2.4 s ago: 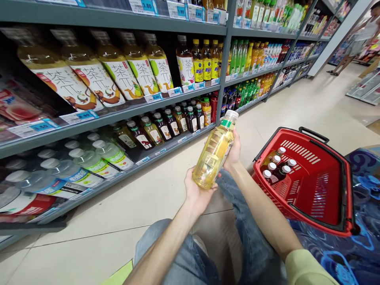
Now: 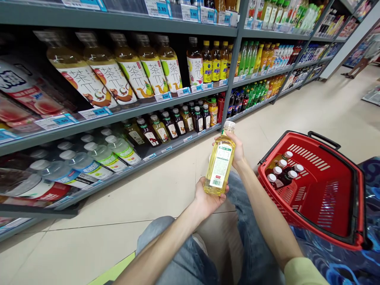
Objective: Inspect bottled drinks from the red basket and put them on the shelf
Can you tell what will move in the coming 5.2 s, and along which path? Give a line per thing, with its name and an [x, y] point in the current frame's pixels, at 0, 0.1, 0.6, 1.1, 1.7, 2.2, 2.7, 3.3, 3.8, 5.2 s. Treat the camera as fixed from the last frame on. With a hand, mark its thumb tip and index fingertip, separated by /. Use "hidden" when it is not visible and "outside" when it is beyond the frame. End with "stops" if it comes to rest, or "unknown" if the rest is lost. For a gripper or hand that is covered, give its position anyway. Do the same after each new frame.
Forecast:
yellow tea bottle with white cap: [220, 161] [219, 161] [220, 160] [219, 159] [217, 158] [224, 155] [225, 156] [228, 161] [217, 160] [218, 163]
left hand: [211, 178]/[224, 175] [211, 178]/[224, 175] [210, 177]/[224, 176] [205, 173]/[214, 171] [203, 164]/[206, 164] [209, 173]/[212, 160] [204, 164]/[214, 164] [218, 182]/[226, 187] [201, 173]/[203, 166] [198, 174]/[203, 172]
right hand: [226, 131]/[222, 137] [226, 131]/[221, 137] [227, 131]/[222, 136] [230, 130]/[226, 134] [230, 130]/[228, 133] [240, 127]/[234, 132] [247, 127]/[240, 125] [252, 128]/[241, 129] [237, 130]/[234, 134] [236, 133]/[231, 134]

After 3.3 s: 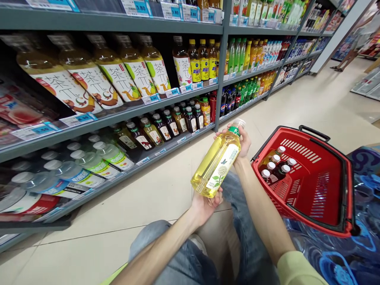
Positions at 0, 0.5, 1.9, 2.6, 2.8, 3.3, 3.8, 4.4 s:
yellow tea bottle with white cap: [218, 161] [208, 160] [208, 163] [221, 168] [224, 170] [215, 166] [207, 168] [209, 163]
left hand: [211, 183]/[217, 187] [192, 175]/[194, 167] [190, 176]/[194, 174] [206, 180]/[218, 178] [210, 181]/[226, 181] [206, 181]/[215, 176] [195, 176]/[200, 167] [201, 180]/[210, 171]
right hand: [239, 126]/[229, 128] [226, 129]/[223, 133] [224, 132]/[220, 134] [243, 134]/[234, 134] [244, 132]/[235, 136] [223, 129]/[218, 133] [217, 133]/[218, 141] [222, 131]/[215, 131]

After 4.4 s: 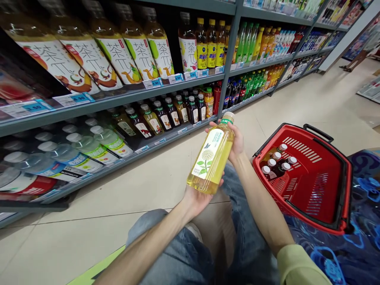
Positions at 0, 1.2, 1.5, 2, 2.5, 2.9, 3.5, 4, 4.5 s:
yellow tea bottle with white cap: [212, 155] [206, 156] [205, 158] [213, 159] [220, 164] [216, 167] [203, 168] [198, 185] [182, 171]
left hand: [203, 172]/[212, 164] [216, 175]/[222, 175] [217, 175]/[222, 176] [207, 169]/[226, 166] [226, 178]/[225, 170] [229, 181]/[222, 170] [206, 175]/[200, 148] [196, 179]/[192, 168] [185, 174]/[186, 167]
right hand: [229, 122]/[221, 122] [218, 125]/[215, 130] [218, 126]/[216, 132] [234, 123]/[226, 125] [214, 130]/[212, 132] [209, 138]/[211, 141] [195, 156]/[198, 141] [192, 177]/[183, 151] [203, 181]/[199, 170]

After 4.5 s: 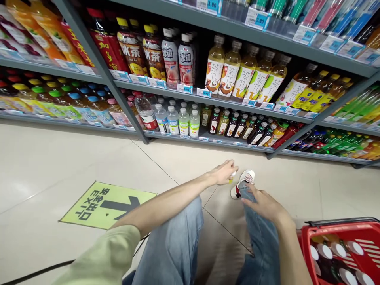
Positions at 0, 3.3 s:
yellow tea bottle with white cap: [232, 176] [205, 118]
left hand: [231, 179]/[236, 176] [228, 155]/[230, 157]

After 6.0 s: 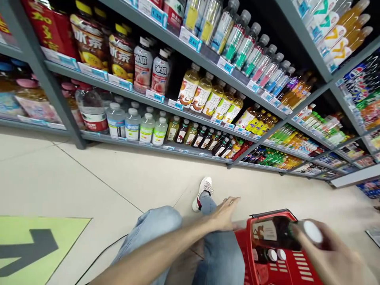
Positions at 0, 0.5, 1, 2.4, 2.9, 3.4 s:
dark tea bottle with camel label: [282, 234] [257, 200] [241, 195] [217, 181] [218, 183] [220, 185]
left hand: [237, 232]/[242, 199] [234, 230]/[246, 195] [231, 220]/[236, 186] [218, 176]/[224, 186] [218, 178]/[223, 189] [222, 184]/[222, 187]
right hand: [292, 227]/[302, 228] [289, 172]/[290, 171] [260, 183]/[247, 176] unknown

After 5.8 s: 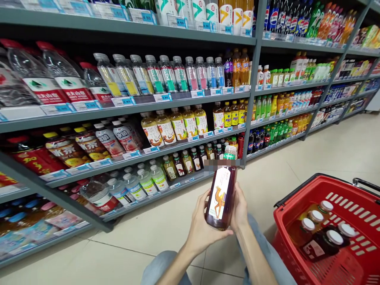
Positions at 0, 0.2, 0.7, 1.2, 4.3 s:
dark tea bottle with camel label: [221, 191] [225, 193] [227, 198] [223, 199] [236, 216]
left hand: [232, 232]/[211, 190] [233, 235]/[214, 191] [207, 214]/[220, 196] [197, 199]/[221, 206] [235, 278]/[231, 199]

